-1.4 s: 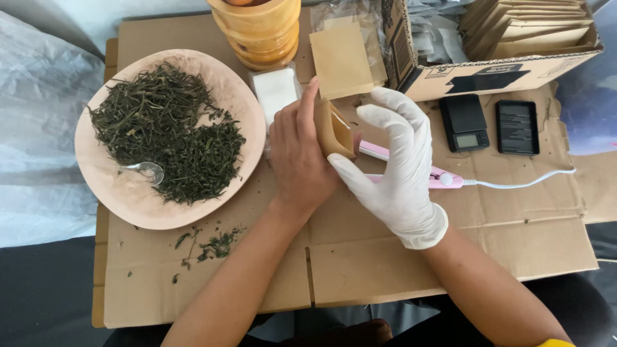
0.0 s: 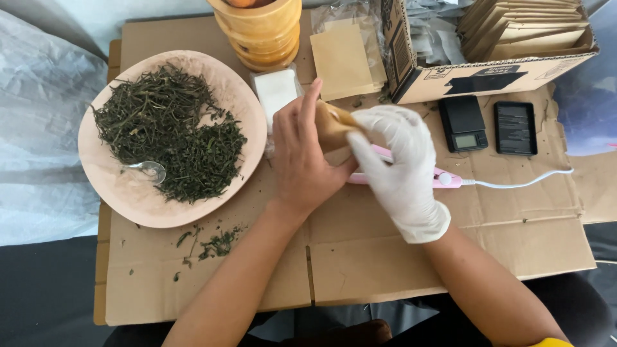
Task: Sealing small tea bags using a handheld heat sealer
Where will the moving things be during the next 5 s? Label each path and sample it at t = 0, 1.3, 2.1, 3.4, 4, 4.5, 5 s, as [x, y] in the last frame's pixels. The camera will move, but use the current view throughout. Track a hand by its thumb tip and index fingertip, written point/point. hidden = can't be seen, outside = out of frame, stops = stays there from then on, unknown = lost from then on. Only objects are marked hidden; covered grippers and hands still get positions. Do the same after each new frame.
brown kraft paper pouch: [335, 127] [339, 126] [337, 149] [343, 166] [338, 164] [335, 162] [318, 192]
left hand: [372, 145]/[317, 83] [333, 130]/[337, 117] [339, 133]/[338, 128] [330, 130]/[325, 94] [324, 134]/[322, 92] [334, 135]/[330, 121] [337, 146]/[349, 153]
right hand: [352, 139]/[355, 116] [356, 138]/[357, 118] [358, 131]/[362, 121] [376, 130]/[357, 112] [353, 135]/[358, 127] [355, 133]/[361, 127] [343, 152]/[336, 141]

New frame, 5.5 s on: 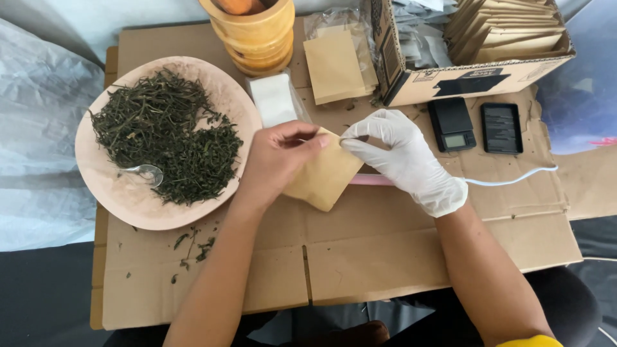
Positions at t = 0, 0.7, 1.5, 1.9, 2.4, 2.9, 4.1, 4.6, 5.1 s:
brown kraft paper pouch: [323, 171] [300, 154] [344, 171] [349, 173] [340, 169] [302, 144] [324, 132] [335, 101] [326, 111]
pink handheld heat sealer: [396, 174] [407, 175] [389, 144] [389, 142] [389, 141] [429, 127] [405, 145] [406, 149] [410, 148]
left hand: [329, 144]/[326, 131] [289, 121]/[282, 116] [330, 138]/[325, 136] [330, 139]/[330, 141] [321, 136]/[321, 138] [273, 115]/[280, 115] [362, 179]/[340, 207] [361, 153]/[358, 152] [355, 154]/[370, 163]
right hand: [347, 147]/[349, 137] [366, 195]/[369, 144] [356, 111]/[365, 129] [358, 114]/[373, 138] [374, 115]/[383, 140] [416, 96]/[419, 123] [385, 114]/[393, 141] [387, 120]/[392, 144] [396, 119]/[402, 151]

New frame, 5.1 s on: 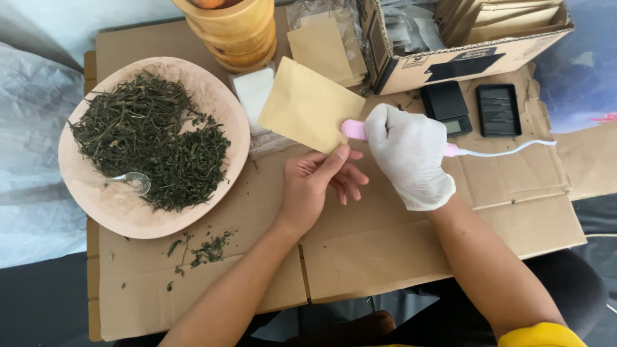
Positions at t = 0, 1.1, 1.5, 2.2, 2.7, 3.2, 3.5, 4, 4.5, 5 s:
brown kraft paper pouch: [310, 106] [314, 111] [293, 108] [304, 107] [309, 134] [311, 204] [306, 205] [271, 157] [332, 174] [345, 178]
pink handheld heat sealer: [399, 140] [414, 125] [396, 127] [398, 137] [393, 149] [387, 169] [386, 172] [387, 175] [387, 145] [395, 149]
left hand: [343, 149]/[359, 157] [344, 155]/[361, 162] [333, 142]/[353, 144] [340, 142]/[358, 147] [346, 170]/[335, 195] [336, 158]/[326, 164] [326, 166]/[319, 173] [268, 111]/[266, 121] [319, 133]/[319, 140] [330, 141]/[332, 144]
right hand: [384, 110]/[393, 143] [396, 83]/[397, 119] [342, 132]/[358, 92] [350, 127]/[359, 106] [342, 143]/[349, 137] [333, 192]/[341, 179] [334, 198]/[349, 190] [338, 213]/[347, 199] [355, 120]/[349, 128] [348, 120]/[359, 144]

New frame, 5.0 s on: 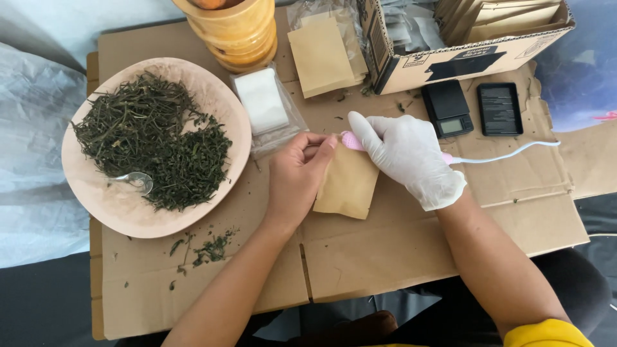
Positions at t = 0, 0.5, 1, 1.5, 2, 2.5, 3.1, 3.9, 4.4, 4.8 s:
brown kraft paper pouch: [347, 178] [351, 186] [352, 185] [343, 174] [335, 166] [326, 158] [333, 164] [346, 174] [349, 169] [353, 179]
pink handheld heat sealer: [397, 149] [396, 153] [396, 153] [401, 145] [411, 141] [418, 136] [409, 136] [397, 146] stops
left hand: [332, 141]/[335, 144] [336, 146]/[342, 158] [339, 148]/[343, 158] [322, 138]/[333, 148] [307, 133]/[318, 138] [290, 128]/[306, 128] [306, 132]/[315, 138] [331, 142]/[336, 143] [351, 164]/[340, 175] [356, 171]/[348, 174]
right hand: [350, 120]/[361, 144] [357, 119]/[372, 151] [365, 119]/[370, 144] [371, 114]/[374, 137] [384, 107]/[386, 137] [391, 99]/[389, 131] [370, 106]/[372, 130] [358, 121]/[371, 145] [365, 116]/[374, 142] [364, 116]/[370, 139]

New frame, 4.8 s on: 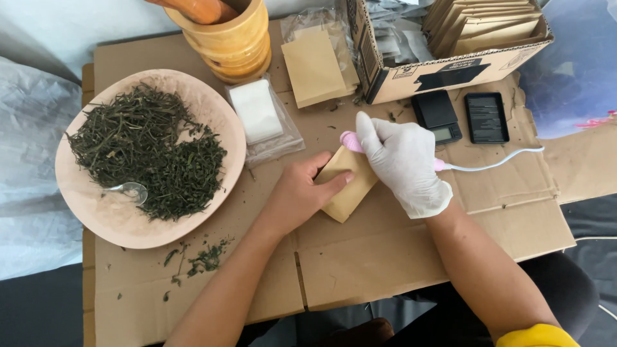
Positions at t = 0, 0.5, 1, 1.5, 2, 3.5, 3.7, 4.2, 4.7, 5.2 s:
brown kraft paper pouch: [346, 183] [323, 157] [328, 138] [321, 137] [311, 133] [317, 121] [303, 121] [283, 117] [300, 123] [295, 120]
pink handheld heat sealer: [392, 153] [401, 150] [401, 147] [399, 149] [385, 152] [410, 132] [417, 121] [385, 141] [377, 155] [372, 155]
left hand: [349, 175]/[341, 179] [307, 144]/[291, 115] [263, 182]/[324, 127] [352, 170]/[354, 167] [343, 160]/[343, 156] [346, 167]/[346, 177] [335, 161]/[336, 174] [320, 147]/[326, 153] [330, 155]/[333, 156] [331, 155]/[338, 168]
right hand: [356, 122]/[363, 145] [366, 115]/[369, 143] [381, 103]/[374, 142] [375, 105]/[373, 138] [328, 159]/[355, 146] [359, 111]/[379, 118] [379, 97]/[385, 98] [335, 159]/[349, 108] [326, 155]/[340, 134] [322, 151]/[336, 136]

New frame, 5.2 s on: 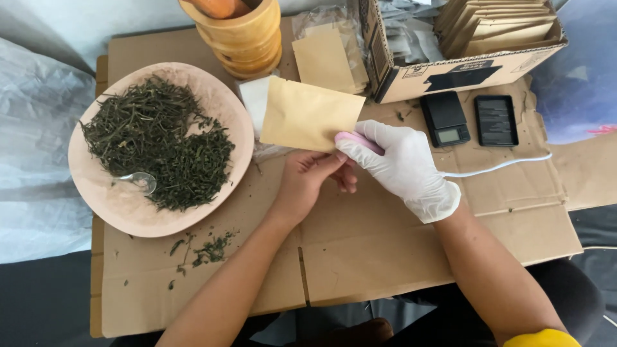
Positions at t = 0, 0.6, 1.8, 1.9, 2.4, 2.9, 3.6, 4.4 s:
brown kraft paper pouch: [311, 116] [315, 109] [305, 120] [304, 122] [314, 122] [318, 178] [274, 141] [313, 152]
pink handheld heat sealer: [386, 154] [395, 142] [399, 147] [398, 149] [396, 150] [388, 171] [390, 180] [390, 144]
left hand: [345, 153]/[352, 166] [344, 158]/[347, 178] [344, 155]/[355, 165] [344, 155]/[356, 164] [355, 173]/[350, 192] [331, 150]/[327, 144] [267, 106]/[269, 108] [295, 122]/[294, 119]
right hand: [336, 148]/[351, 134] [348, 132]/[367, 117] [353, 141]/[364, 122] [348, 141]/[358, 126] [349, 143]/[359, 129] [339, 185]/[345, 164] [337, 202]/[346, 187] [333, 149]/[350, 109]

